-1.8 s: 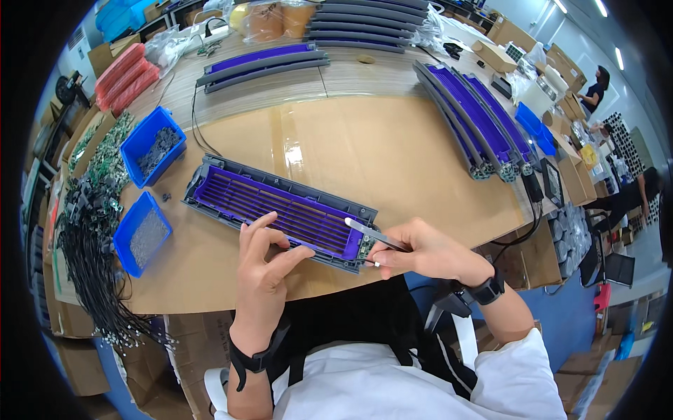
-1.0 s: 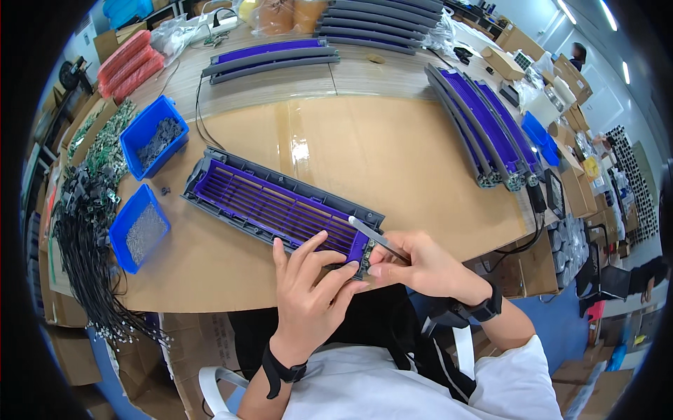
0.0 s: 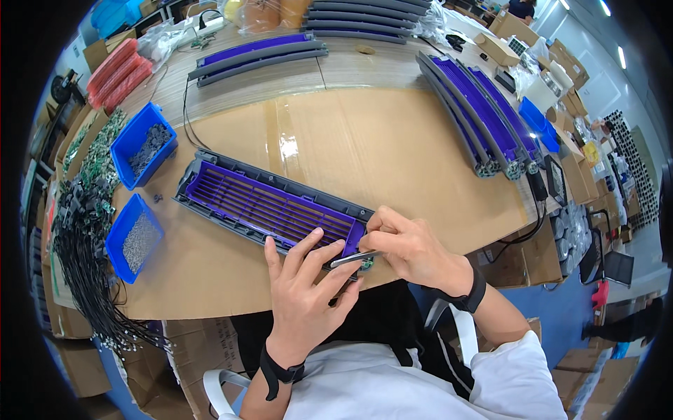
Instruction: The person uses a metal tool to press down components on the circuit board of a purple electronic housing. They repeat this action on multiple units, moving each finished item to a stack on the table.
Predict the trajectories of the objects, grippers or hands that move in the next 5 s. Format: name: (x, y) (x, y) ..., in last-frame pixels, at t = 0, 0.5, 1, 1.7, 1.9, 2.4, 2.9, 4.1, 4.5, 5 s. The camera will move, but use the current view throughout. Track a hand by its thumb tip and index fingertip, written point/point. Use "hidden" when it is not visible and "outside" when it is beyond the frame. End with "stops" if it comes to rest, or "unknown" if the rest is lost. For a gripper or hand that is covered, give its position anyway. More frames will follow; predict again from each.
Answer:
metal tweezers: (357, 257) (365, 248) (361, 240) (363, 244) (360, 247) (341, 251) (341, 257) hidden hidden (435, 217)
right hand: (380, 247)/(369, 246) (376, 256)/(368, 248) (366, 249)/(364, 239) (373, 249)/(360, 241) (374, 249)/(357, 240) (368, 245)/(365, 243) (370, 249)/(359, 242) (394, 289)/(370, 248) (393, 280)/(369, 244) (407, 239)/(404, 228)

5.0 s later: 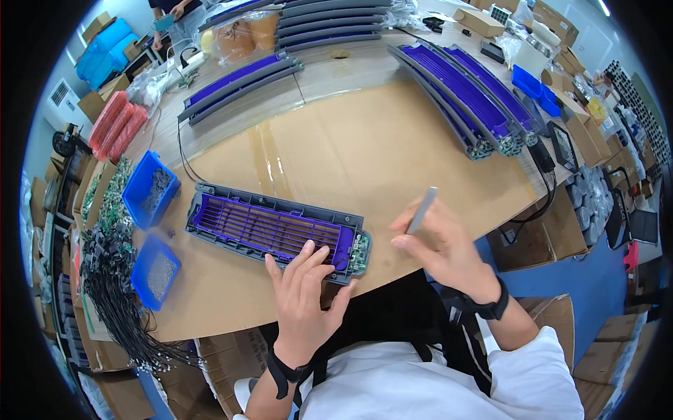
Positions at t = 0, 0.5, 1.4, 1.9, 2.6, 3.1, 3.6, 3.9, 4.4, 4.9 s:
metal tweezers: (422, 212) (396, 255) (384, 211) (330, 256) (343, 242) (497, 89) (239, 60) (252, 73) (269, 90) (299, 153)
purple and gray electronic housing: (276, 230) (275, 230) (278, 227) (277, 225) (317, 236) (463, 85) (468, 83) stops
purple and gray electronic housing: (236, 82) (236, 82) (236, 82) (236, 82) (236, 82) (236, 82) (236, 82) (231, 92) (268, 116) (303, 181)
left hand: (345, 281)/(331, 270) (351, 279)/(339, 270) (347, 281)/(337, 268) (349, 281)/(339, 266) (340, 316)/(343, 298) (294, 286)/(290, 272) (271, 285)/(264, 272) (269, 286)/(264, 275) (263, 285)/(259, 275) (242, 293)/(216, 273)
right hand: (396, 238)/(392, 228) (363, 268)/(361, 262) (367, 249)/(367, 245) (352, 258)/(356, 251) (383, 234)/(377, 217) (504, 107)/(508, 97) (255, 70)/(262, 50) (225, 95)/(235, 71) (270, 104)/(267, 93) (324, 144)/(310, 135)

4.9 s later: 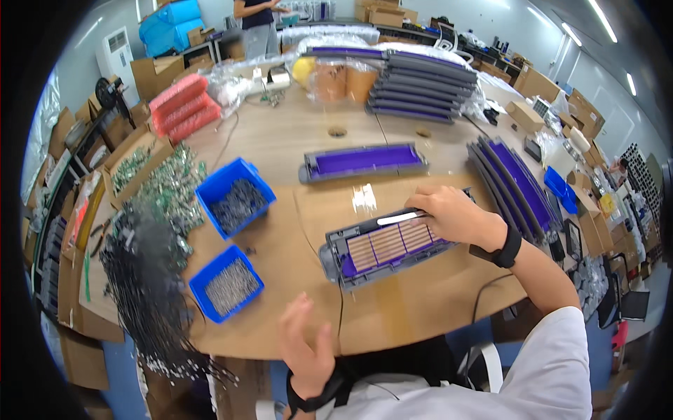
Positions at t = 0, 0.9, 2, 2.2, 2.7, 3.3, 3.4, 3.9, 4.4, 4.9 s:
metal tweezers: (400, 218) (362, 354) (376, 323) (379, 315) (384, 349) (405, 334) (412, 328) (401, 341) (411, 331) (418, 333)
purple and gray electronic housing: (394, 241) (420, 284) (423, 280) (423, 279) (424, 280) (429, 281) (427, 281) (417, 293) (406, 290) (406, 288)
left hand: (329, 325)/(316, 304) (361, 360)/(360, 358) (379, 337)/(379, 319) (378, 335)/(381, 317) (376, 340)/(376, 322) (375, 336)/(387, 322) (373, 336)/(384, 322) (343, 333)/(362, 320) (369, 323)/(385, 311) (370, 324)/(389, 311)
right hand: (422, 218)/(413, 207) (377, 347)/(382, 344) (405, 321)/(395, 316) (402, 319)/(395, 315) (402, 326)/(397, 323) (425, 316)/(413, 313) (431, 312)/(420, 309) (422, 322)/(421, 317) (432, 313)/(417, 307) (436, 312)/(429, 308)

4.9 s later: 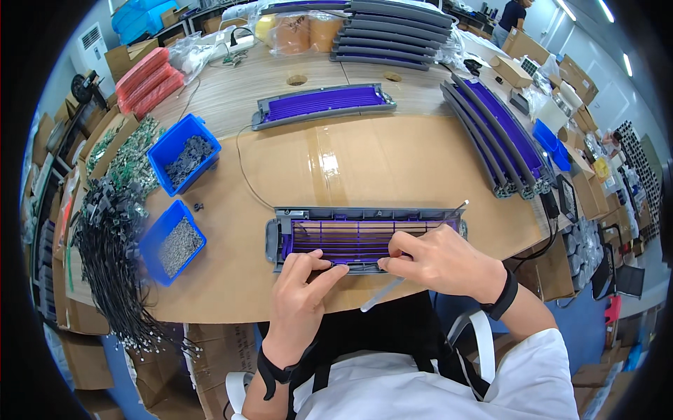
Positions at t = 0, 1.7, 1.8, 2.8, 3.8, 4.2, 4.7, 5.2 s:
metal tweezers: (383, 293) (413, 292) (412, 294) (436, 256) (414, 257) (410, 265) (401, 264) (410, 267)
purple and gray electronic housing: (366, 239) (348, 232) (348, 231) (339, 227) (338, 228) (336, 228) (326, 222) (325, 219)
left hand: (326, 282)/(345, 266) (334, 270)/(360, 264) (331, 270)/(358, 264) (412, 292)/(405, 282) (413, 293)/(403, 284) (409, 292)/(402, 286) (389, 299)/(383, 288) (391, 297)/(386, 286)
right hand: (403, 268)/(395, 262) (437, 280)/(424, 272) (437, 281)/(424, 274) (431, 288)/(427, 291) (419, 269)/(418, 258) (424, 275)/(421, 259) (407, 273)/(402, 264) (415, 268)/(400, 263)

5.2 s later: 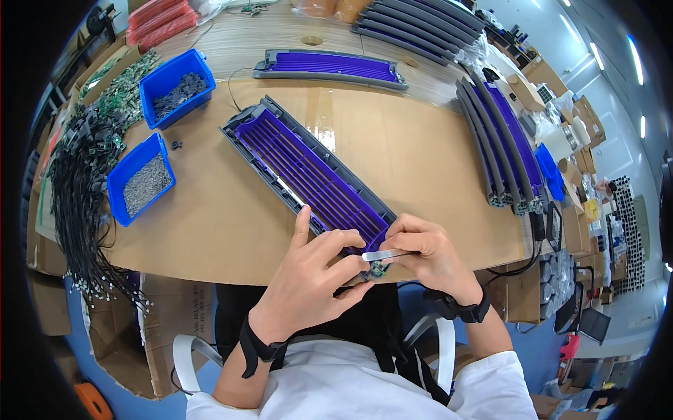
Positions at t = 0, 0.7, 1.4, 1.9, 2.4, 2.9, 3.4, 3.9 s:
metal tweezers: (389, 254) (411, 244) hidden hidden (463, 236) (437, 268) (405, 272) (429, 253)
left hand: (364, 282)/(362, 269) (358, 279)/(368, 267) (355, 279)/(365, 263) (358, 291)/(362, 269) (357, 276)/(357, 254) (361, 276)/(353, 243) (359, 277)/(352, 251) (356, 275)/(357, 258)
right hand: (394, 256)/(380, 247) (414, 263)/(409, 248) (404, 288)/(384, 244) (395, 296)/(379, 253) (430, 246)/(427, 217) (394, 266)/(395, 253) (370, 266)/(374, 259) (389, 259)/(387, 255)

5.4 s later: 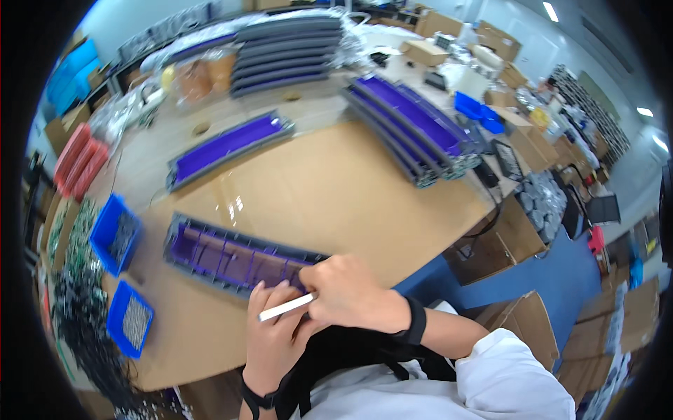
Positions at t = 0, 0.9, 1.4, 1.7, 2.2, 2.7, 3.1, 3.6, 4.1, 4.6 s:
metal tweezers: (288, 307) (474, 106) (448, 111) (471, 98) (227, 154) (293, 225) (283, 325) (273, 318) (292, 307) (287, 316)
purple and gray electronic housing: (247, 262) (448, 99) (432, 107) (437, 103) stops
purple and gray electronic housing: (228, 148) (228, 148) (228, 148) (228, 148) (221, 150) (267, 216) (268, 256) (280, 256) (283, 259) (288, 256)
left hand: (321, 318)/(308, 301) (260, 323)/(261, 317) (263, 320)/(264, 315) (273, 319)/(272, 313) (273, 318)/(268, 312) (237, 334)/(205, 318) (283, 360)/(255, 331) (269, 335)/(225, 298) (295, 325)/(263, 297) (292, 328)/(275, 315)
right hand: (314, 300)/(319, 291) (475, 124)/(481, 125) (454, 120)/(459, 124) (468, 97)/(468, 100) (246, 160)/(244, 149) (318, 215)/(305, 206) (289, 321)/(279, 305) (290, 320)/(278, 307) (305, 313)/(293, 309) (310, 308)/(300, 305)

